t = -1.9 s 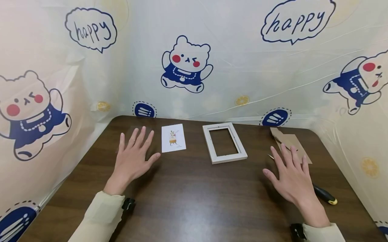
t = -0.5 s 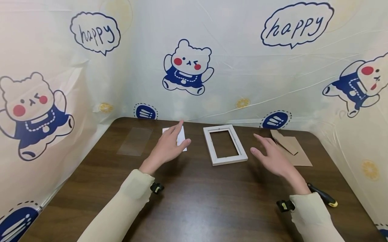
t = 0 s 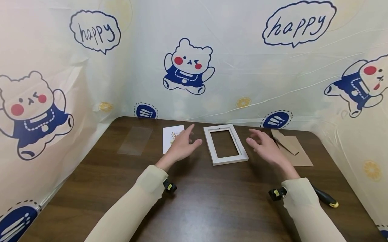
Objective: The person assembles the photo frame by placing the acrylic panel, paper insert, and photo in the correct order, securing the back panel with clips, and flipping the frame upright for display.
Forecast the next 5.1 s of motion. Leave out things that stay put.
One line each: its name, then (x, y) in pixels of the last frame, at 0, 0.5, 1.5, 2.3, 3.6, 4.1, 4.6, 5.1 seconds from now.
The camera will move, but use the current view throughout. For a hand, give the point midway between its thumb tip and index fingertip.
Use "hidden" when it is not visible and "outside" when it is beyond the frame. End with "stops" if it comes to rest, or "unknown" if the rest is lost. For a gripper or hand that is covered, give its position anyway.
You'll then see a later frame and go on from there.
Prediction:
white photo frame: (226, 144) (226, 144) (225, 144) (225, 144) (225, 147) (224, 149) (224, 152) (224, 154)
left hand: (192, 132) (200, 136) (205, 142) (205, 144) (204, 146) (204, 147) (204, 148) (203, 151)
right hand: (243, 134) (238, 133) (236, 139) (234, 142) (234, 146) (234, 149) (233, 152) (233, 154)

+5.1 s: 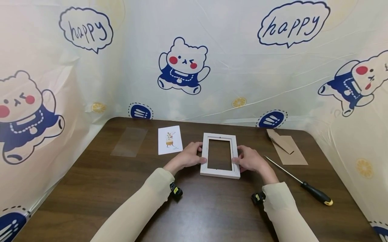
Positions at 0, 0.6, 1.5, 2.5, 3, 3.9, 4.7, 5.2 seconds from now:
white photo frame: (220, 155) (219, 158) (218, 163) stops
left hand: (200, 152) (199, 155) (196, 159) (195, 160) (188, 149) (150, 129) (128, 133) (122, 141)
right hand: (230, 154) (229, 157) (227, 161) stops

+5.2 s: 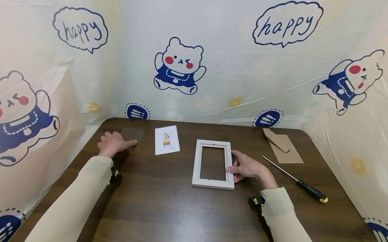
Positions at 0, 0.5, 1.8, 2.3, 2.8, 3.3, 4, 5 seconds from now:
clear acrylic panel: (127, 143) (127, 143) (129, 143) (130, 141) (140, 139) (159, 141) (183, 146) (204, 153)
left hand: (119, 141) (117, 142) (112, 138) (115, 135) (126, 132) (145, 133) (168, 139) (189, 147)

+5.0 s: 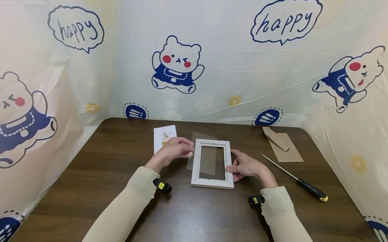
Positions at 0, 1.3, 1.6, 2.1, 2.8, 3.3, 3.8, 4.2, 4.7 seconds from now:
clear acrylic panel: (202, 153) (211, 160) (212, 160) stops
left hand: (188, 147) (197, 153) stops

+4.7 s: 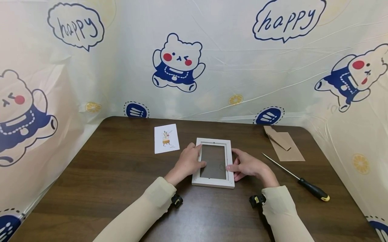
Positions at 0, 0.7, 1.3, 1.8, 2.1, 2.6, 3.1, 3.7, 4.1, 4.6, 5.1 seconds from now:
left hand: (198, 153) (190, 141) (172, 133) (167, 136) (167, 139) (169, 136) (170, 135) (172, 135) (171, 139) (170, 136) (172, 133)

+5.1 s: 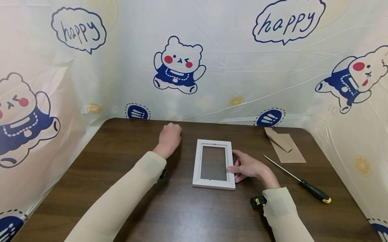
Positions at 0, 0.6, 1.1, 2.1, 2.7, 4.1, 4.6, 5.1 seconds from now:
white photo card with deer picture: (173, 139) (179, 137) (189, 138) (204, 151) (208, 159) (211, 161) stops
left hand: (173, 134) (172, 129) (180, 128) (192, 141) (195, 150) stops

